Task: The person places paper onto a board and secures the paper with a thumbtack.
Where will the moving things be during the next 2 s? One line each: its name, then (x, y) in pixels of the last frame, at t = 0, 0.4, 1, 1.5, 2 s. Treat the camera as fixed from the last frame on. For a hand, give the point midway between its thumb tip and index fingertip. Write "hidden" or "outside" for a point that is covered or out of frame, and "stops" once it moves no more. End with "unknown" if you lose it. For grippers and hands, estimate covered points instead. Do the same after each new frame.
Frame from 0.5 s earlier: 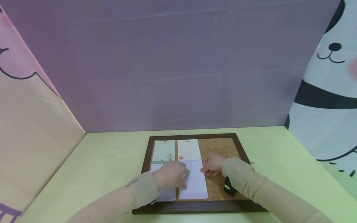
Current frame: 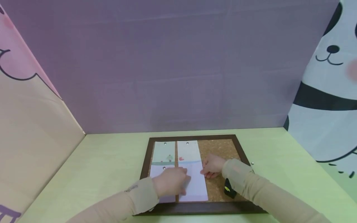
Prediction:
right hand: (203, 173) (203, 174) (203, 174) (208, 171) (219, 163)

